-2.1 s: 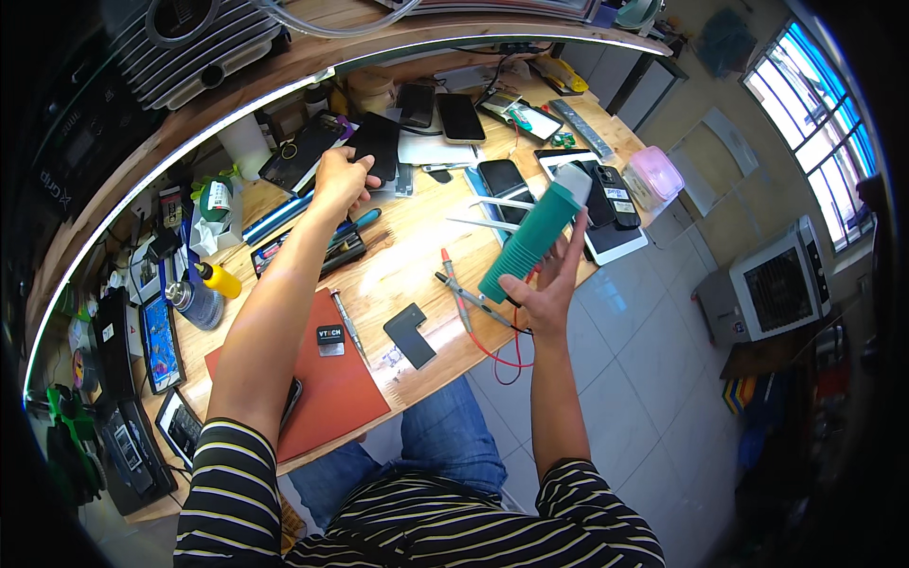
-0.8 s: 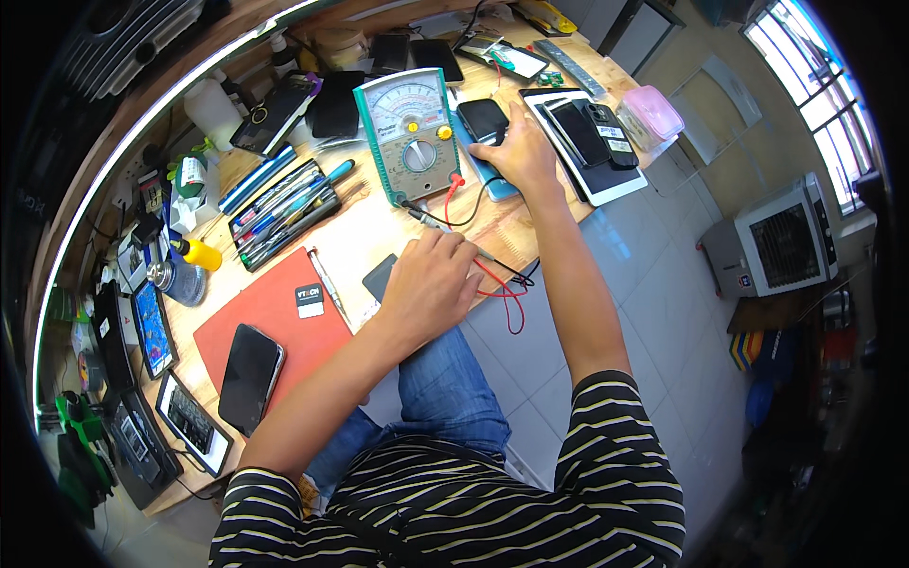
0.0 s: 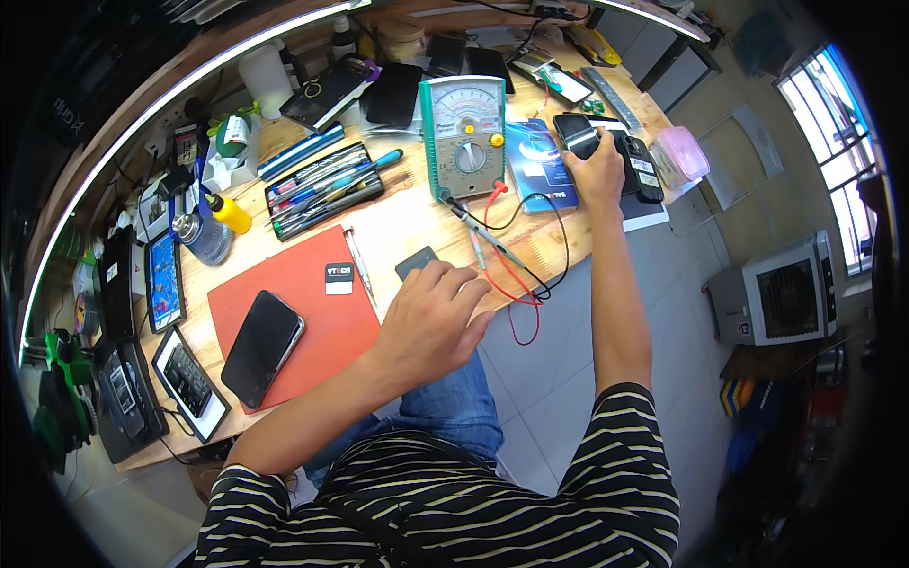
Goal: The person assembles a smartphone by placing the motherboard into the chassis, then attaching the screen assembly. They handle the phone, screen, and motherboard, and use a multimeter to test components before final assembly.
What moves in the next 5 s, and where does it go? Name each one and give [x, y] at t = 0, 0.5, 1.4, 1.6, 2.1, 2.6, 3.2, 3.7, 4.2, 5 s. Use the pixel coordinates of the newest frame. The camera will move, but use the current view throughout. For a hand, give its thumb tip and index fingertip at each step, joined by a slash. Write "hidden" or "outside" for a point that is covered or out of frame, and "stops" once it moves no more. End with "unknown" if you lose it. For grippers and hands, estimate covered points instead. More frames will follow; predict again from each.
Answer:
small black smartphone: [578, 136] [553, 134] [539, 157] [534, 165] stops
blue hinged tin box: [540, 166] [540, 166] [534, 170] [565, 163] [258, 413] [277, 376] [275, 359] [259, 388] [250, 395] [251, 389]
black smartphone with loose display: [263, 348] [263, 348] [263, 343] [247, 330] [216, 337] stops
replacement phone screen: hidden hidden hidden hidden hidden hidden [333, 338] [315, 353] [314, 353] [383, 246]
left hand: [486, 319]/[486, 288] [488, 349]/[488, 319] [287, 371]/[249, 316] [274, 349]/[240, 285] [337, 436]/[281, 337] [343, 394]/[308, 319] [298, 407]/[233, 306] [306, 429]/[226, 356] [300, 429]/[228, 360] [305, 437]/[214, 337]
right hand: [564, 154]/[598, 130] [551, 151]/[585, 131] [570, 171]/[588, 170] [619, 176]/[622, 173] [430, 387]/[370, 313] [402, 361]/[349, 283] [388, 354]/[364, 264] [367, 343]/[324, 304] [377, 353]/[322, 298] [425, 271]/[418, 208]

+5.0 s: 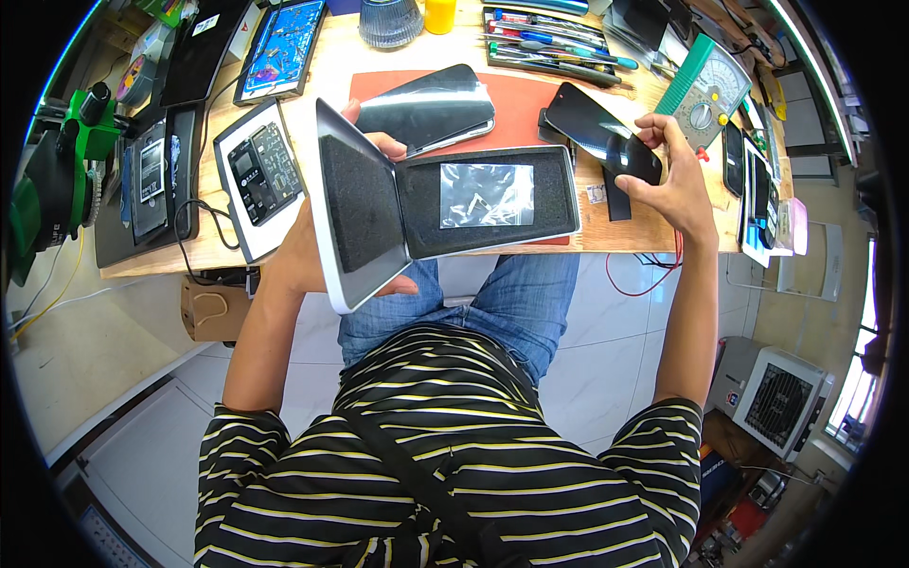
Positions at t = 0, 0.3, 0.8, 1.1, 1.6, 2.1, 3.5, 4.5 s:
blue hinged tin box: [426, 207] [440, 202] [418, 210] [411, 204] [418, 201] [420, 203] [465, 199] [505, 197]
small clear zip bag: [486, 195] [486, 195] [490, 193] [502, 182] [502, 191] [501, 192] [492, 193] [623, 162]
left hand: [415, 296]/[374, 119] [421, 284]/[390, 96] [411, 286]/[384, 151] [411, 278]/[402, 168] [419, 267]/[403, 155] [419, 274]/[387, 136] [433, 274]/[381, 99] [479, 257]/[495, 131]
right hand: [619, 180]/[636, 123] [597, 175]/[612, 152] [500, 220]/[504, 161] [433, 275]/[407, 221] [429, 295]/[417, 232] [426, 286]/[424, 247] [528, 198]/[545, 192] [677, 171]/[674, 164]

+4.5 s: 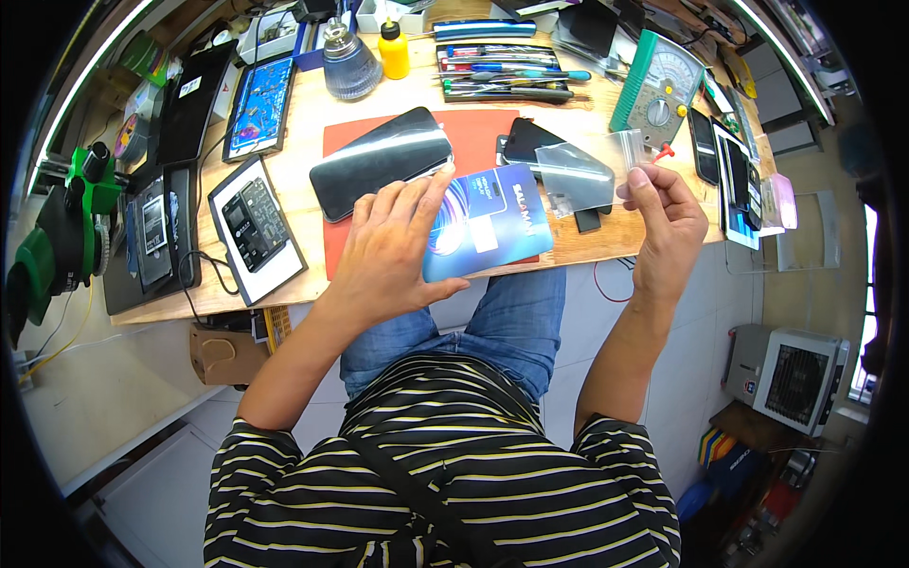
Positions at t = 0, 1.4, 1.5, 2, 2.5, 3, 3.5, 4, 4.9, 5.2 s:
small clear zip bag: [587, 173] [534, 176] [535, 177] [537, 178] [538, 186] [529, 186] [524, 181] [525, 184] [525, 193] [525, 197]
left hand: [458, 284]/[453, 165] [361, 212]/[364, 132] [364, 211]/[367, 130] [364, 215]/[360, 122] [347, 163]/[356, 122] [338, 161]/[356, 138] [331, 142]/[341, 128] [339, 139]/[343, 126] [337, 133]/[347, 122] [336, 130]/[345, 121]
right hand: [634, 172]/[633, 166] [577, 170]/[576, 164] [580, 171]/[578, 165] [579, 174]/[577, 167] [577, 179]/[575, 174] [567, 181]/[566, 175] [563, 177]/[561, 172] [562, 181]/[558, 174] [558, 188]/[556, 181] [560, 192]/[558, 184]

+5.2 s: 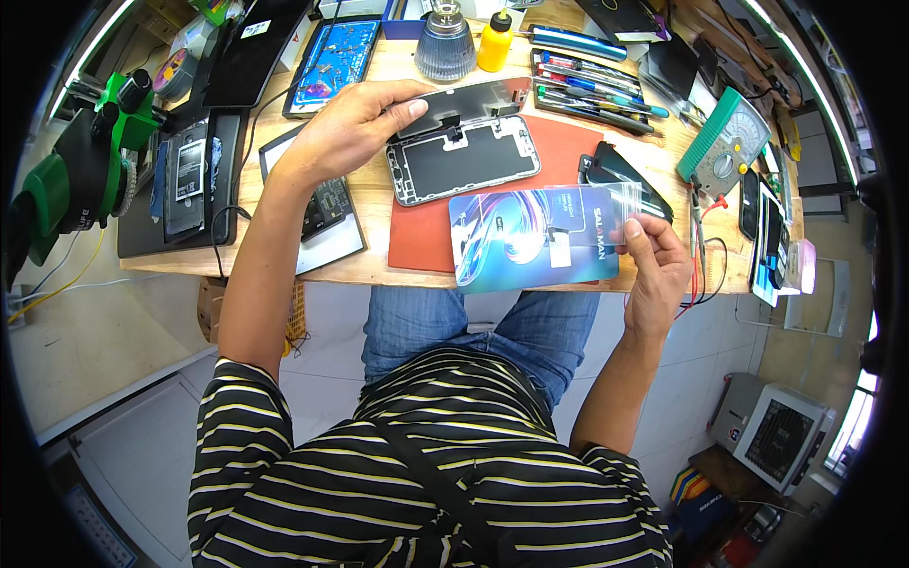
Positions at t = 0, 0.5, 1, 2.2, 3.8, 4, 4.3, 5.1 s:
left hand: [423, 109]/[429, 101] [423, 110]/[430, 100] [429, 109]/[432, 101] [440, 123]/[451, 112] [433, 111]/[439, 103] stops

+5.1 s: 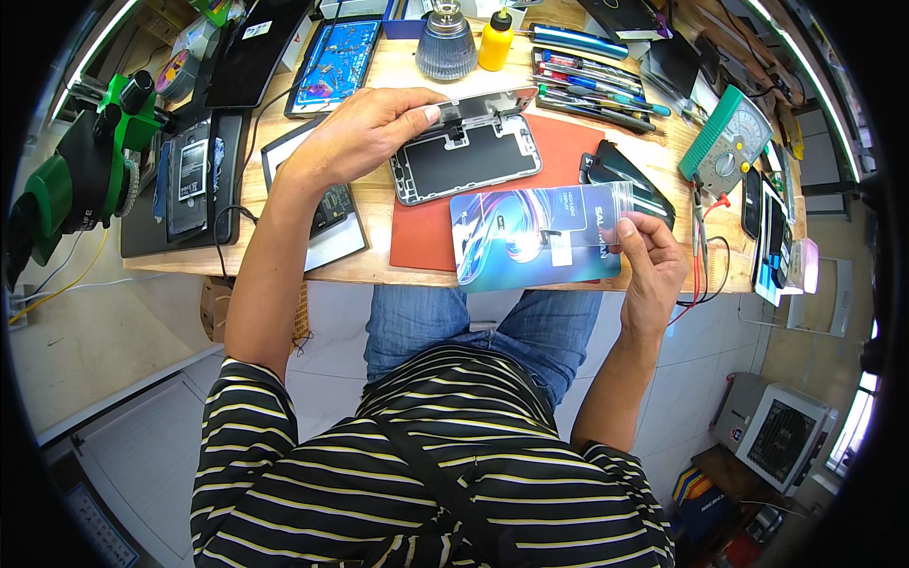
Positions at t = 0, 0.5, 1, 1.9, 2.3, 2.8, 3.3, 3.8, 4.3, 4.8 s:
blue hinged tin box: [535, 237] [535, 237] [535, 237] [535, 237] [534, 235] [536, 236] [527, 227] [498, 243] [539, 233] [508, 238]
small clear zip bag: [587, 217] [586, 217] [586, 218] [602, 217] [610, 217] [625, 226] [640, 243] [538, 241] [548, 243] [561, 245]
left hand: [432, 111]/[437, 104] [432, 110]/[436, 102] [435, 129]/[445, 121] [422, 204]/[448, 145] [521, 265]/[540, 199] [521, 295]/[552, 197] [490, 300]/[449, 131] [474, 323]/[416, 155] [462, 175]/[457, 105] [465, 175]/[489, 75]

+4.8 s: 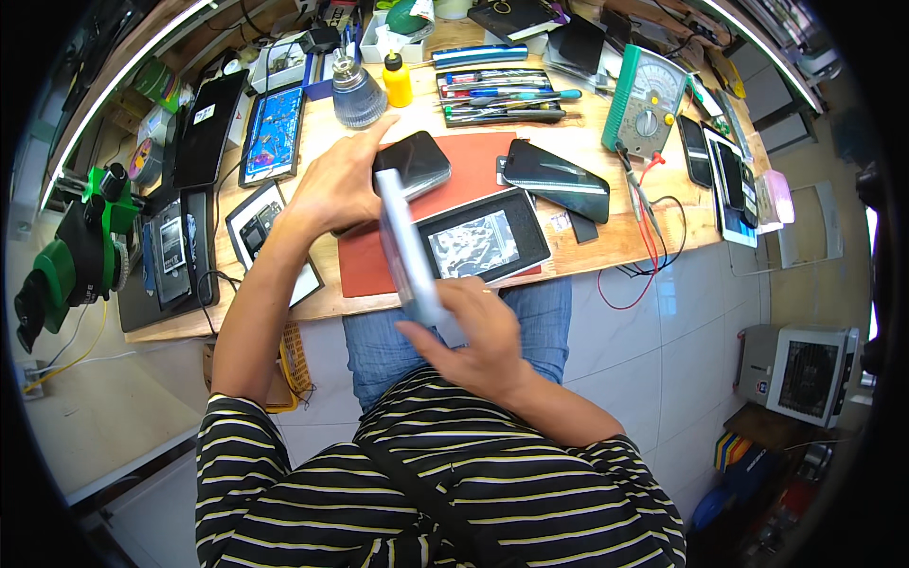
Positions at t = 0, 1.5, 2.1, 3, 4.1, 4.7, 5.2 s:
blue hinged tin box: [440, 251] [391, 263] [445, 241] [476, 242] [403, 214] [709, 245] [675, 188]
black smartphone with loose display: [393, 173] [379, 166] [370, 164] stops
replacement phone screen: [555, 179] [555, 179] [555, 179] [549, 174] [426, 269] stops
left hand: [397, 206]/[398, 112] [386, 193]/[401, 97] [377, 189]/[380, 106] [451, 297]/[470, 212] [371, 290]/[371, 186] [571, 320]/[597, 248] [530, 307]/[533, 252]
right hand: [409, 326]/[419, 285] [380, 324]/[386, 303] [417, 315]/[453, 253] [566, 213]/[569, 151] [491, 243]/[478, 229] [728, 287]/[719, 273] [701, 231]/[681, 246]

